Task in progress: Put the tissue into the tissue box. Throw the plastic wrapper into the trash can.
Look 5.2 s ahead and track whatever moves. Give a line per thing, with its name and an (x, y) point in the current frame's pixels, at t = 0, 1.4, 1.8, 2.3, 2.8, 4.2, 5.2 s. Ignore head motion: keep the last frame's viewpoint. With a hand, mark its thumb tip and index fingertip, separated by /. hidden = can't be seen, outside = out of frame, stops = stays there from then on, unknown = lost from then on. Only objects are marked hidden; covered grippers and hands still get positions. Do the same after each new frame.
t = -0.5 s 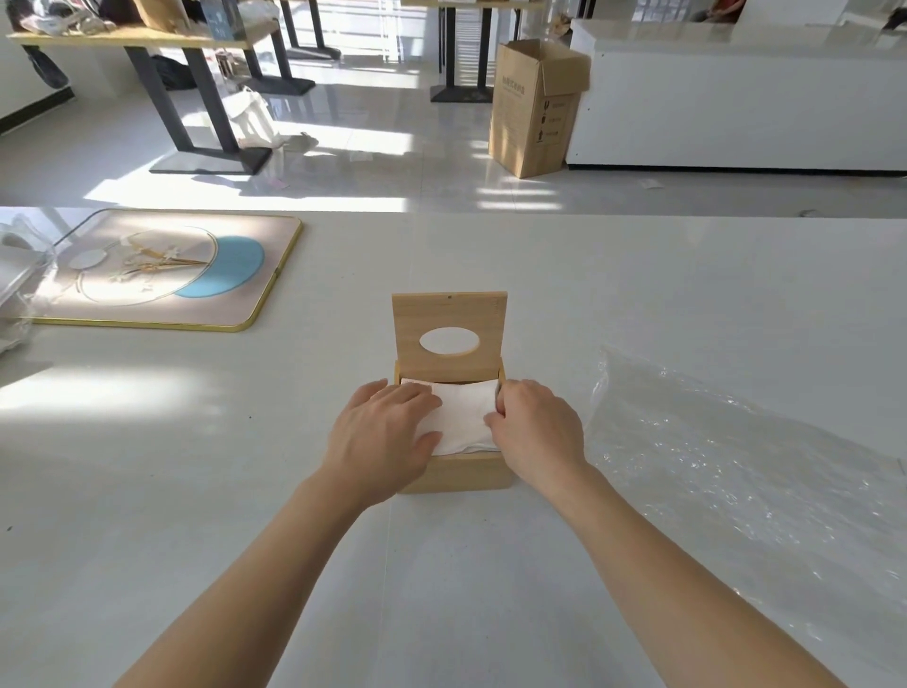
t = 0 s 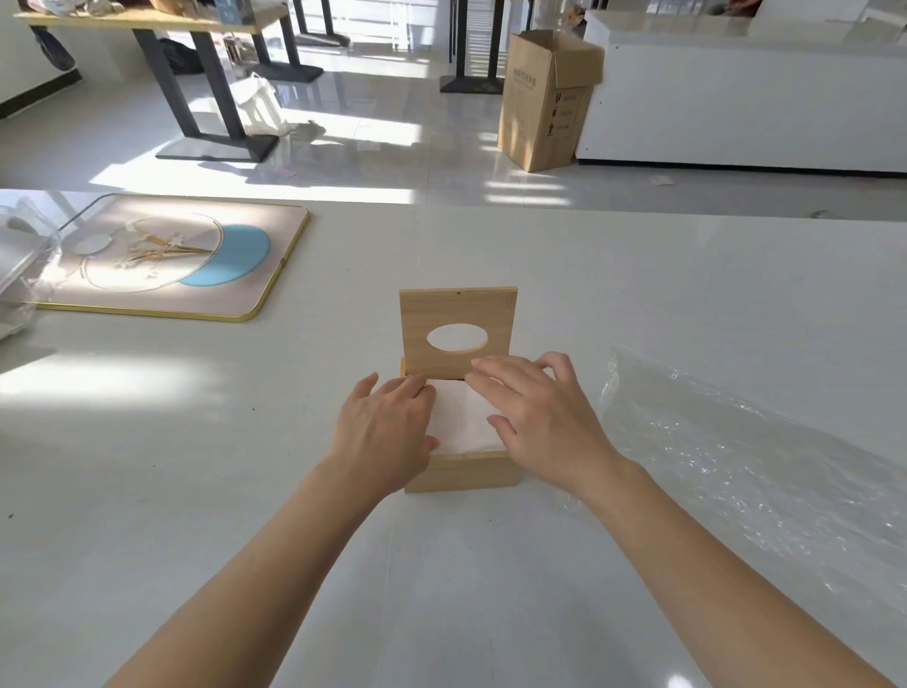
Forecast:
wooden tissue box with hinged lid: (459, 394) (459, 394) (459, 394) (459, 394) (460, 395) (460, 419) (465, 427)
left hand: (442, 426)/(436, 383) (405, 408)/(413, 416) (387, 363)/(401, 360) (388, 339)/(411, 375) (417, 338)/(452, 370) (431, 437)/(435, 381) (479, 433)/(451, 359)
right hand: (502, 423)/(479, 390) (501, 407)/(499, 413) (544, 332)/(531, 345) (522, 321)/(487, 350) (497, 325)/(489, 357) (500, 406)/(498, 371) (611, 490)/(685, 403)

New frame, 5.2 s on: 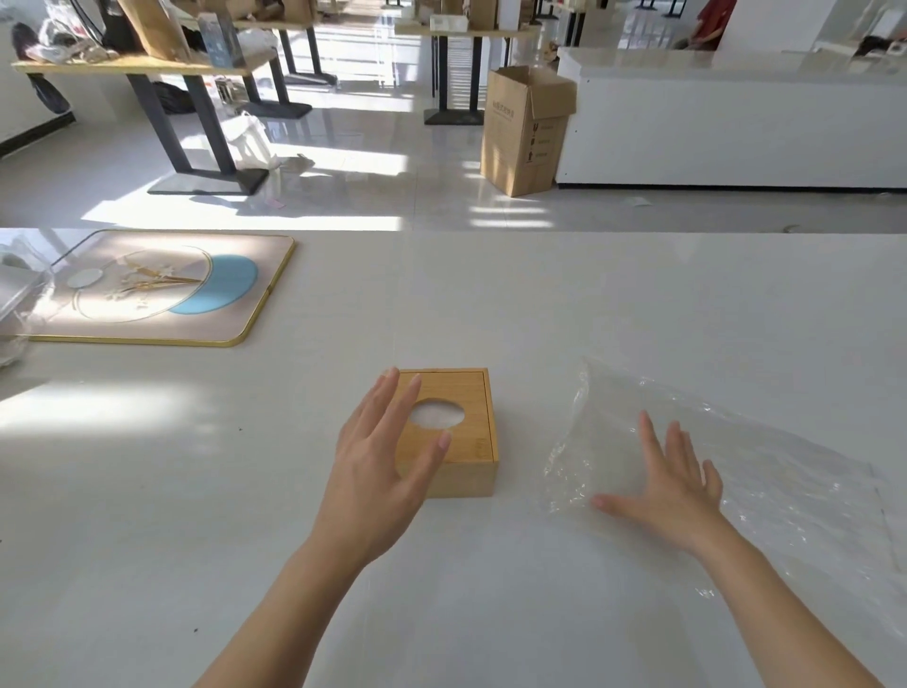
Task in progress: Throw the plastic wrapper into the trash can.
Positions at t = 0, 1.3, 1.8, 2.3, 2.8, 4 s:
clear plastic wrapper: (723, 479) (639, 534) (661, 591) (716, 658) outside outside
left hand: (446, 435)/(421, 369) (700, 587)/(664, 583) (728, 528)/(747, 559) (791, 621)/(831, 671) outside outside
right hand: (583, 492)/(649, 407) (661, 617)/(704, 644) (720, 678)/(717, 550) outside outside outside

